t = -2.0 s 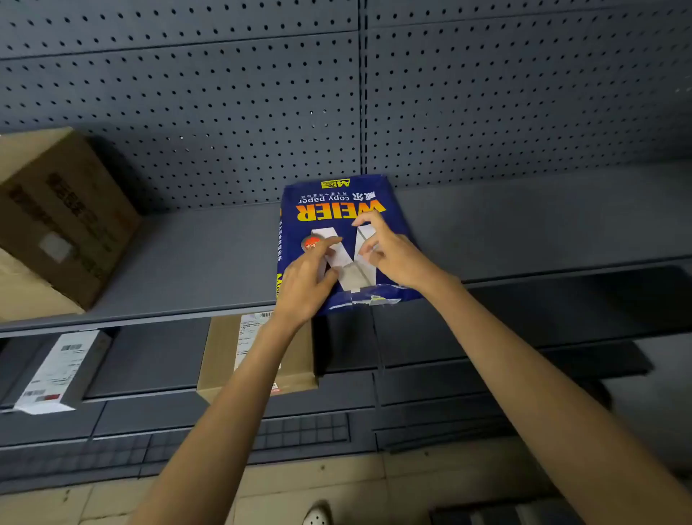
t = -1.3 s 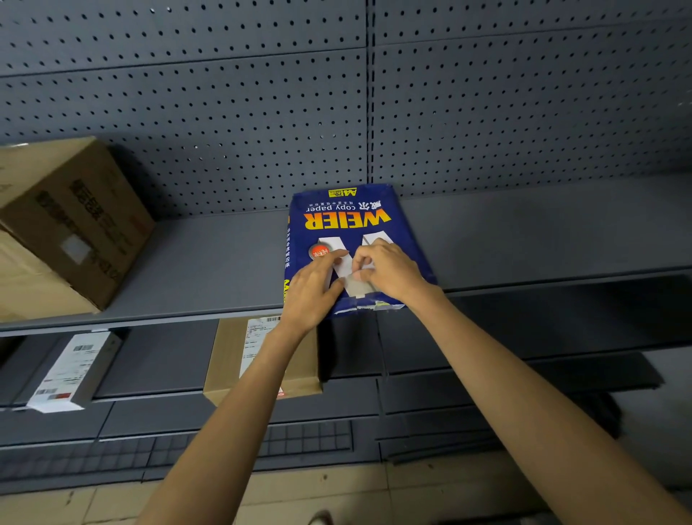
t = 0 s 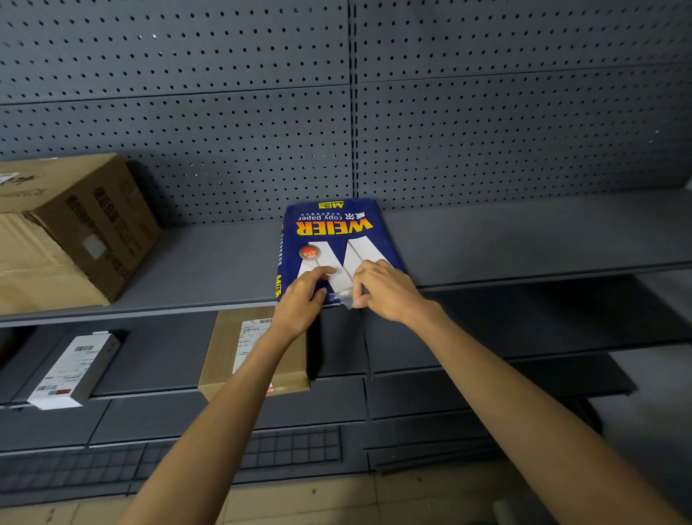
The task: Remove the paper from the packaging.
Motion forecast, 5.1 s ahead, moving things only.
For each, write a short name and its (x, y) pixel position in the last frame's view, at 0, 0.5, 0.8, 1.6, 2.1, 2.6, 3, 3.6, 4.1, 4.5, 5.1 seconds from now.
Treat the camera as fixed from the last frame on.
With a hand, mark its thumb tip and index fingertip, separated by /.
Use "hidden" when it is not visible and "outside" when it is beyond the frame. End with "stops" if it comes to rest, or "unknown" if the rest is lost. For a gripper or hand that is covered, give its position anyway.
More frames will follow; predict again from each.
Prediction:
left hand: (321, 288)/(330, 270) (344, 308)/(341, 281) (333, 311)/(328, 276) (322, 285)/(313, 258) (315, 287)/(330, 281) (328, 295)/(331, 277) (325, 292)/(331, 278) (324, 288)/(329, 280) (329, 300)/(334, 293) (331, 315)/(338, 304) (331, 338)/(328, 302)
right hand: (358, 301)/(359, 301) (360, 296)/(347, 285) (360, 293)/(353, 273) (358, 283)/(353, 254) (371, 277)/(349, 277) (355, 294)/(347, 276) (354, 293)/(347, 276) (359, 281)/(352, 279) (367, 293)/(356, 291) (368, 308)/(358, 302) (369, 333)/(362, 324)

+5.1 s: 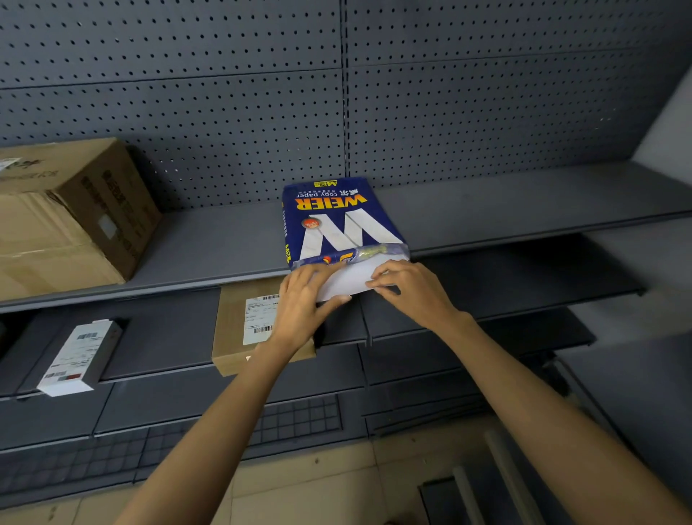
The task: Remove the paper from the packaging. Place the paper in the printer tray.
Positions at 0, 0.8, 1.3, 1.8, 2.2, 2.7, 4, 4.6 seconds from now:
white paper sheet: (355, 276) (355, 286) (355, 292) (356, 312) (353, 330) (328, 334) (34, 324) outside
left hand: (344, 293)/(338, 264) (316, 274)/(313, 292) (311, 273)/(317, 307) (309, 308)/(310, 342) (310, 328)/(306, 372) (284, 315)/(261, 360) outside outside
right hand: (376, 288)/(369, 281) (397, 264)/(411, 253) (399, 268)/(406, 272) (413, 301)/(412, 308) (408, 330)/(412, 334) (380, 316)/(384, 316) (112, 279)/(129, 270) outside

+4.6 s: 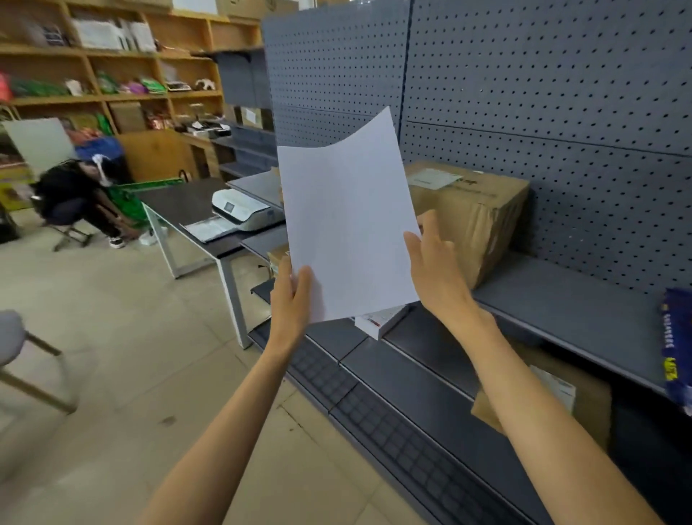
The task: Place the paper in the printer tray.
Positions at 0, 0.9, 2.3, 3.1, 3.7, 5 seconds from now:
white paper sheet: (348, 227) (194, 213) (95, 195) (122, 172) (124, 160) (178, 156)
left hand: (307, 271)/(308, 265) (162, 251)/(167, 254) (66, 221)/(65, 221) (99, 189)/(103, 190) (102, 174)/(107, 171) (163, 161)/(166, 166)
right hand: (409, 230)/(409, 230) (242, 218)/(244, 219) (137, 203)/(140, 204) (148, 176)/(153, 181) (144, 166)/(144, 168) (188, 159)/(188, 162)

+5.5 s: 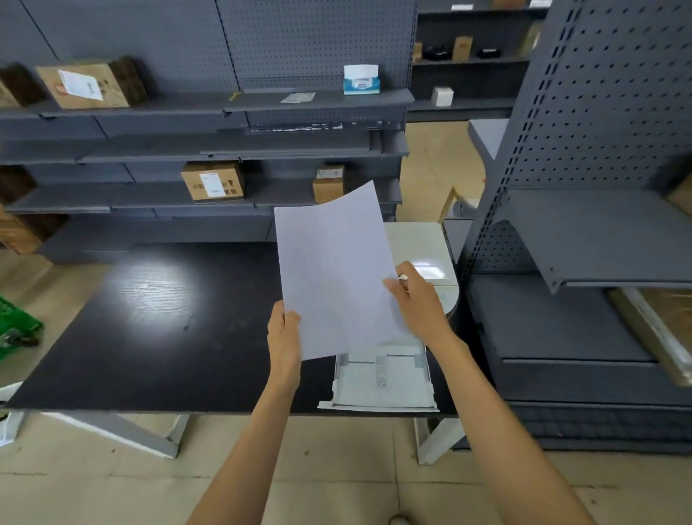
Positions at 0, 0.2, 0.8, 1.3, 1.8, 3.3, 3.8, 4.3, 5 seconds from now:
white paper sheet: (339, 273) (335, 294) (363, 391) (375, 408) (380, 392) (382, 401) (382, 385) (382, 378) (383, 366)
left hand: (296, 319)/(304, 317) (288, 338)/(298, 331) (313, 422)/(326, 413) (330, 432)/(342, 424) (344, 413)/(356, 406) (333, 429)/(340, 394) (334, 411)/(336, 395) (339, 395)/(340, 375) (339, 365)/(334, 350)
right hand: (388, 279)/(396, 286) (386, 304)/(393, 311) (413, 406)/(417, 407) (423, 416)/(425, 422) (428, 401)/(430, 408) (428, 419)/(435, 406) (424, 398)/(431, 396) (431, 386)/(429, 386) (425, 360)/(425, 357)

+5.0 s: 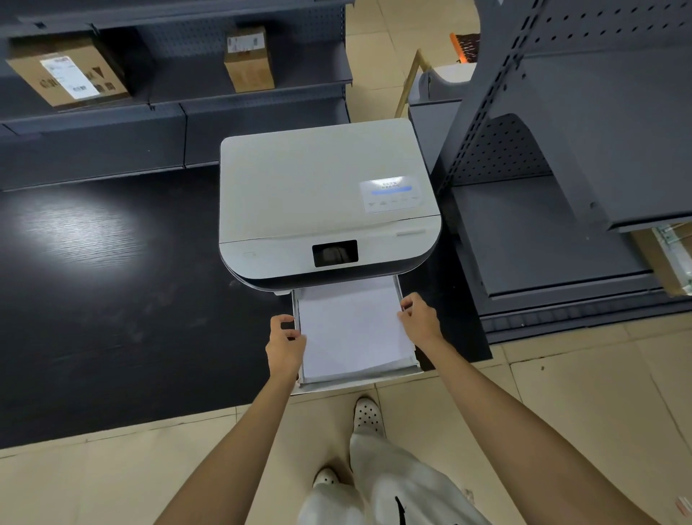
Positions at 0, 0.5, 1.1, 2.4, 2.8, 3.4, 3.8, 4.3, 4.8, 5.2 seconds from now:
white printer paper tray: (354, 336) (354, 336) (355, 323) (353, 331) (352, 338) (349, 346) (347, 340) (347, 326) (345, 314) (343, 306)
left hand: (299, 340)/(291, 320) (299, 329)/(291, 321) (289, 323)/(290, 330) (298, 327)/(296, 325) (307, 359)/(301, 345) (290, 398)/(310, 364) (292, 391)/(308, 357) (292, 372)/(311, 329) (292, 345)/(306, 292) (288, 330)/(303, 273)
right hand: (402, 313)/(402, 309) (399, 302)/(406, 298) (404, 297)/(409, 306) (405, 303)/(403, 303) (410, 327)/(407, 314) (398, 376)/(396, 353) (400, 372)/(394, 344) (399, 355)/(387, 324) (406, 331)/(382, 282) (404, 312)/(378, 258)

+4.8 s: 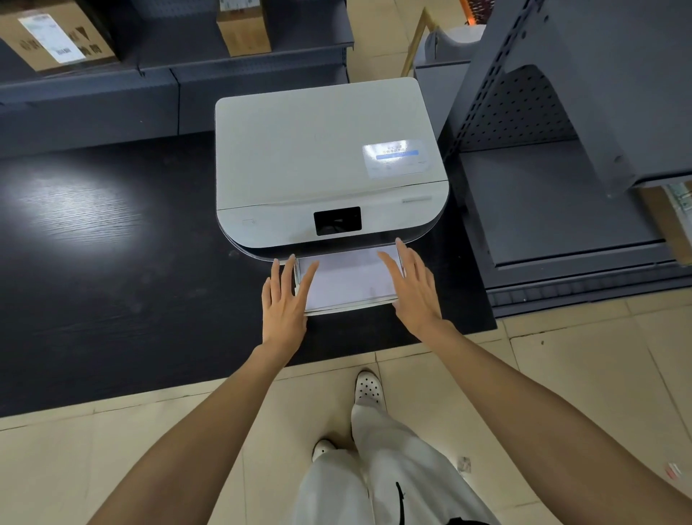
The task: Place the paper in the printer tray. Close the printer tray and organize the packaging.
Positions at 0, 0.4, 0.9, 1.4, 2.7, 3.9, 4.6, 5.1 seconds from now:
white printer paper tray: (348, 283) (345, 276) (345, 267) (343, 255) stops
left hand: (294, 316)/(308, 261) (290, 300)/(304, 241) (281, 278)/(305, 222) (275, 255)/(307, 199) (308, 234)/(303, 210) (191, 219)/(229, 180) unknown
right hand: (410, 301)/(386, 250) (408, 282)/(382, 226) (402, 263)/(377, 207) (392, 255)/(370, 191) (364, 240)/(364, 190) (328, 240)/(344, 176) unknown

